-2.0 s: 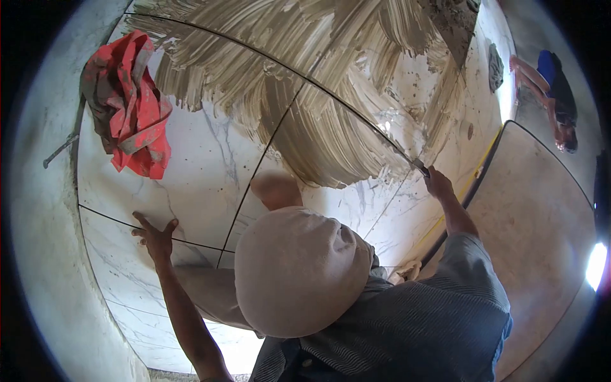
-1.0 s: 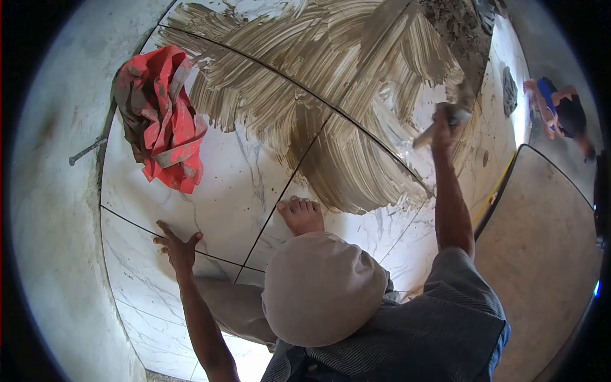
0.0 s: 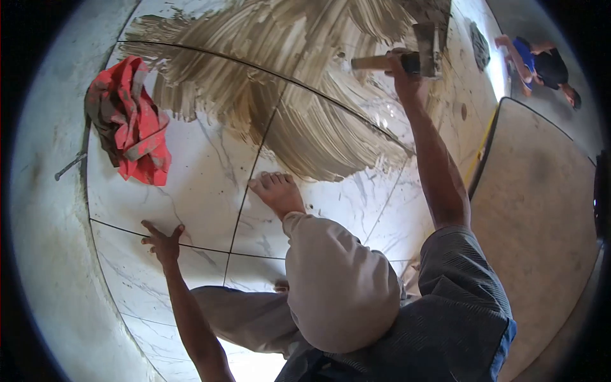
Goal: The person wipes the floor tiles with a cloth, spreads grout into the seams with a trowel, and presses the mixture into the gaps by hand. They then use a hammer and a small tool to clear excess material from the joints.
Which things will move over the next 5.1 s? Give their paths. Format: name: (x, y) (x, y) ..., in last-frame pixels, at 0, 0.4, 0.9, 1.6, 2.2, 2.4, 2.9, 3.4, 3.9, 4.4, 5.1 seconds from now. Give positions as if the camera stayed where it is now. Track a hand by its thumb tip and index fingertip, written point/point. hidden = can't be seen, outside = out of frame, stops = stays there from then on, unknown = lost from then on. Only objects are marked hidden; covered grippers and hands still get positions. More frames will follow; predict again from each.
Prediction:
wooden-handled hatchet hammer: (401, 63) (417, 90) (427, 105) (438, 122) (416, 104) (415, 92) (411, 91) (405, 88) (426, 122) (437, 131) (424, 116)
right hand: (391, 53)/(392, 51) (411, 78)/(413, 77) (424, 103)/(430, 100) (438, 113)/(439, 111) (416, 96)/(418, 94) (410, 83)/(409, 82) (403, 83)/(407, 82) (399, 80)/(404, 78) (423, 114)/(427, 112) (435, 123)/(437, 121) (421, 108)/(423, 105)

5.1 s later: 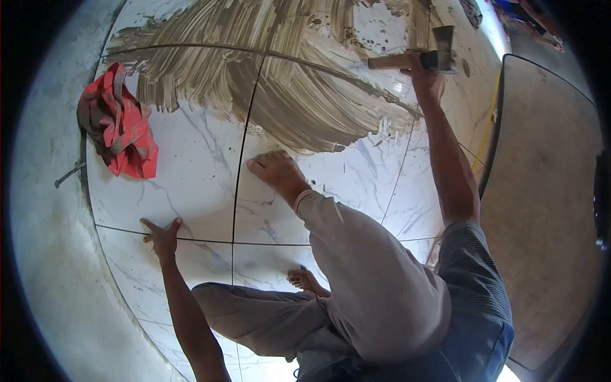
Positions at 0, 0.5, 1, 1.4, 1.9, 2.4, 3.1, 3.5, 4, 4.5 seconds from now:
wooden-handled hatchet hammer: (415, 61) (384, 37) (361, 13) (359, 14) (410, 41) (448, 65) (424, 39) (382, 21) (348, 15) outside
right hand: (410, 52)/(412, 50) (374, 29)/(376, 27) (347, 5)/(352, 5) (355, 4)/(357, 6) (412, 30)/(414, 31) (449, 60)/(448, 60) (424, 32)/(425, 32) (380, 15)/(380, 13) (341, 7)/(342, 4) outside

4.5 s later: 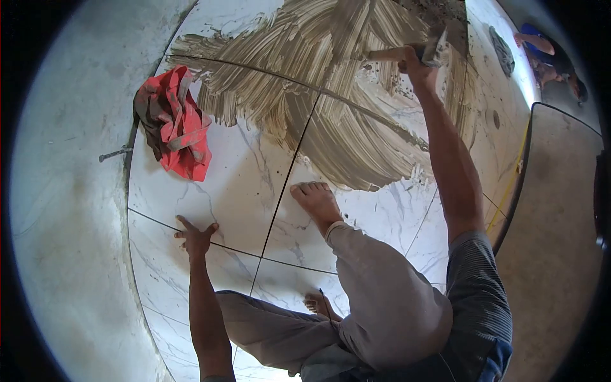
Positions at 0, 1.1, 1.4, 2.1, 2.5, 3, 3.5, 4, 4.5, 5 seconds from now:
wooden-handled hatchet hammer: (408, 53) (416, 13) (404, 9) outside outside (356, 52) (363, 66) (321, 111) (328, 82) (344, 42)
right hand: (411, 44)/(411, 44) (409, 7)/(412, 6) (401, 2)/(408, 9) (328, 1)/outside outside (359, 23)/(358, 21) (353, 66)/(356, 72) (307, 120)/(313, 120) (313, 90)/(319, 91) (332, 44)/(332, 49)

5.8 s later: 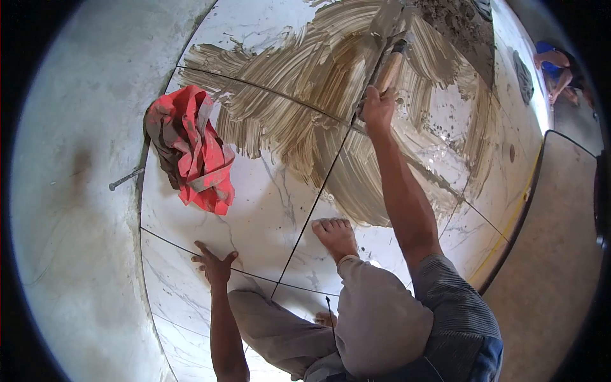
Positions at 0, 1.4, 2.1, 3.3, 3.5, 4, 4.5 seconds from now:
wooden-handled hatchet hammer: (390, 72) (411, 11) (405, 25) outside outside outside outside
right hand: (369, 87)/(372, 87) (400, 14)/(402, 19) (395, 38)/(398, 37) outside outside outside outside

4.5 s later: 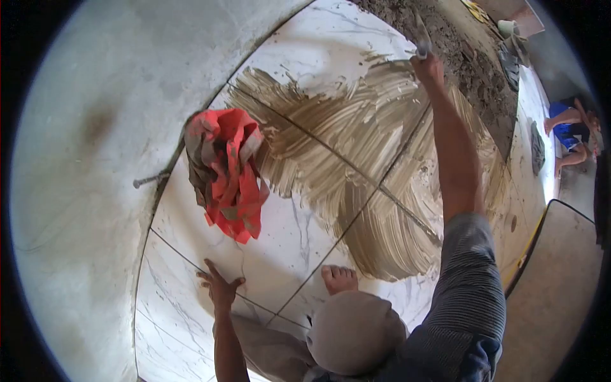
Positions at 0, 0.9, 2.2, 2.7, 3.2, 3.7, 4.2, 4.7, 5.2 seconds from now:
wooden-handled hatchet hammer: (423, 48) (414, 58) (405, 63) (407, 72) (378, 107) (309, 203) (304, 209) stops
right hand: (412, 54)/(419, 44) (401, 63)/(408, 61) (392, 64)/(400, 64) (396, 71)/(400, 69) (369, 111)/(379, 115) (304, 207)/(313, 191) (316, 159)/(321, 141) (366, 91)/(379, 72) (305, 214)/(305, 186)

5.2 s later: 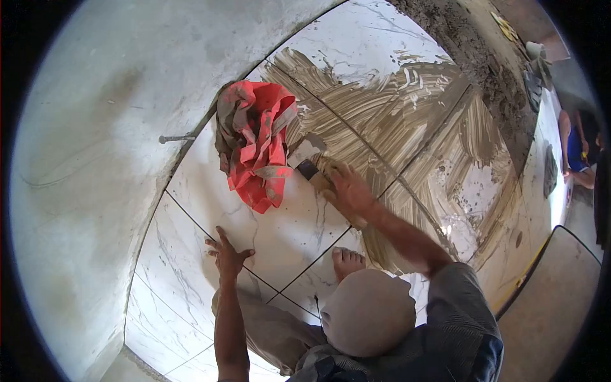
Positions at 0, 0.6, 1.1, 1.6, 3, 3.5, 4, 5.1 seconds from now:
wooden-handled hatchet hammer: (327, 185) (325, 186) (327, 101) (307, 80) (305, 79) (304, 80) (302, 79) (309, 84)
right hand: (327, 191)/(330, 165) (327, 199)/(332, 174) (330, 113)/(328, 106) (307, 82)/(308, 83) (302, 80)/(308, 83) (303, 81)/(310, 78) (299, 84)/(304, 79) (319, 111)/(323, 86)

